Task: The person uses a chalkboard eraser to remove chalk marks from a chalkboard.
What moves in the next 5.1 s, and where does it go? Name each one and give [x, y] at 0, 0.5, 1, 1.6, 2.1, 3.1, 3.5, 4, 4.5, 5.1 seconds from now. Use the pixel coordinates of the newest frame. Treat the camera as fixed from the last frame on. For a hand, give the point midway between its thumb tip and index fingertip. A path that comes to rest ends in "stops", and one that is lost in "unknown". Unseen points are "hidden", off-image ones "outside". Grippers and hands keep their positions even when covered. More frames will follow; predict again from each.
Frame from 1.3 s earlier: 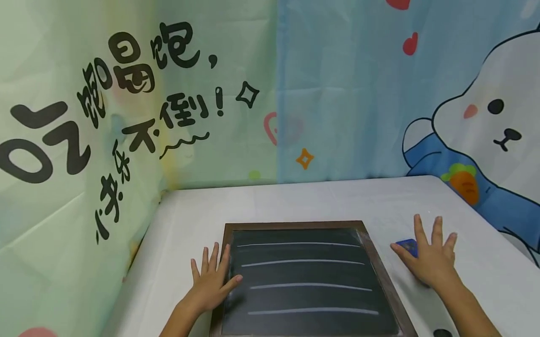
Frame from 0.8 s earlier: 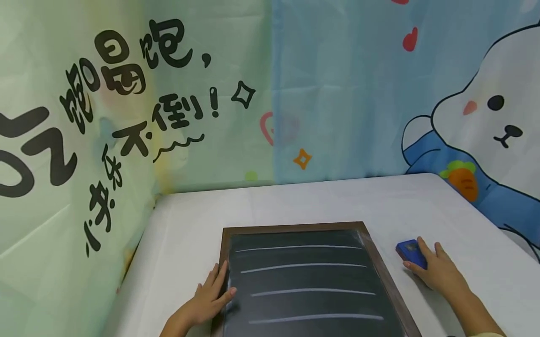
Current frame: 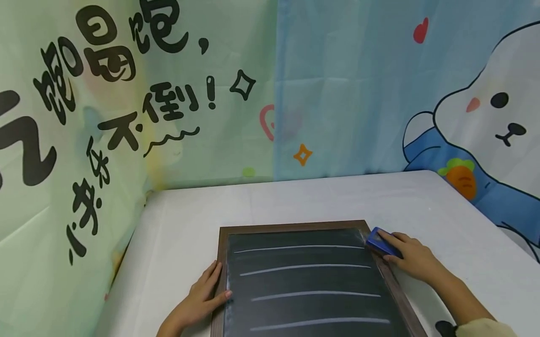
blue chalkboard eraser: [387, 245] [374, 245] [363, 242] [322, 239] [288, 240] [248, 249] [278, 246] [328, 243] [346, 244] [351, 261]
right hand: [392, 238] [377, 240] [364, 239] [326, 237] [295, 238] [259, 246] [286, 243] [330, 240] [348, 240] [352, 255]

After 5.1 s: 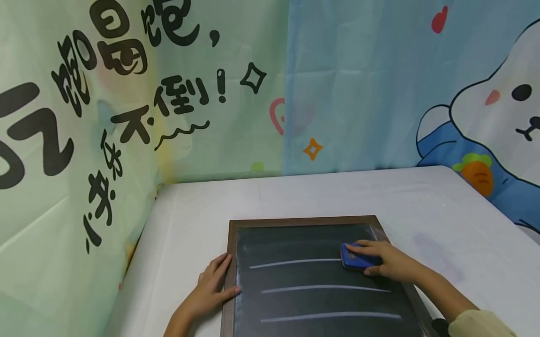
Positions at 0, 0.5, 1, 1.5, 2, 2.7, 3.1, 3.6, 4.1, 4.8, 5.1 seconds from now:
blue chalkboard eraser: [362, 257] [361, 257] [332, 257] [284, 261] [256, 267] [296, 261] [344, 259] [365, 261] [368, 269] [372, 281] [372, 283]
right hand: [362, 251] [361, 251] [334, 251] [291, 255] [265, 262] [302, 256] [346, 254] [365, 255] [368, 263] [371, 276] [373, 278]

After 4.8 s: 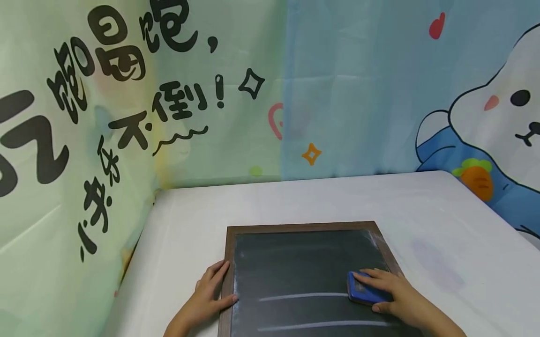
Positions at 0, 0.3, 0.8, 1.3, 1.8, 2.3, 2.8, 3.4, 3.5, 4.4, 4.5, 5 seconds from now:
blue chalkboard eraser: [371, 288] [372, 290] [361, 288] [300, 295] [256, 304] [275, 302] [340, 299] [375, 298] [376, 299] [382, 315] [383, 316] [377, 314]
right hand: [370, 282] [372, 285] [359, 282] [305, 290] [266, 302] [285, 299] [346, 294] [378, 292] [378, 293] [383, 308] [384, 309] [376, 308]

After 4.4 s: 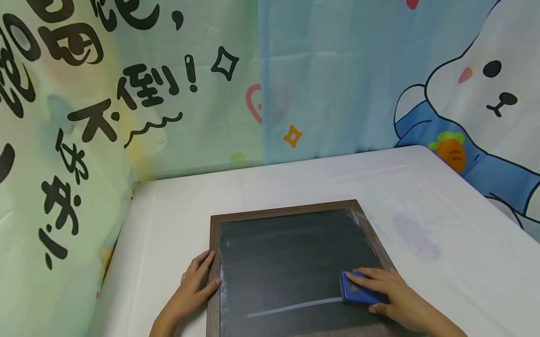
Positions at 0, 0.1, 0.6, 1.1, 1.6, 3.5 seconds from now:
blue chalkboard eraser: [364, 288] [365, 289] [359, 288] [296, 298] [242, 314] hidden
right hand: [365, 282] [366, 282] [358, 282] [300, 293] [252, 310] unknown

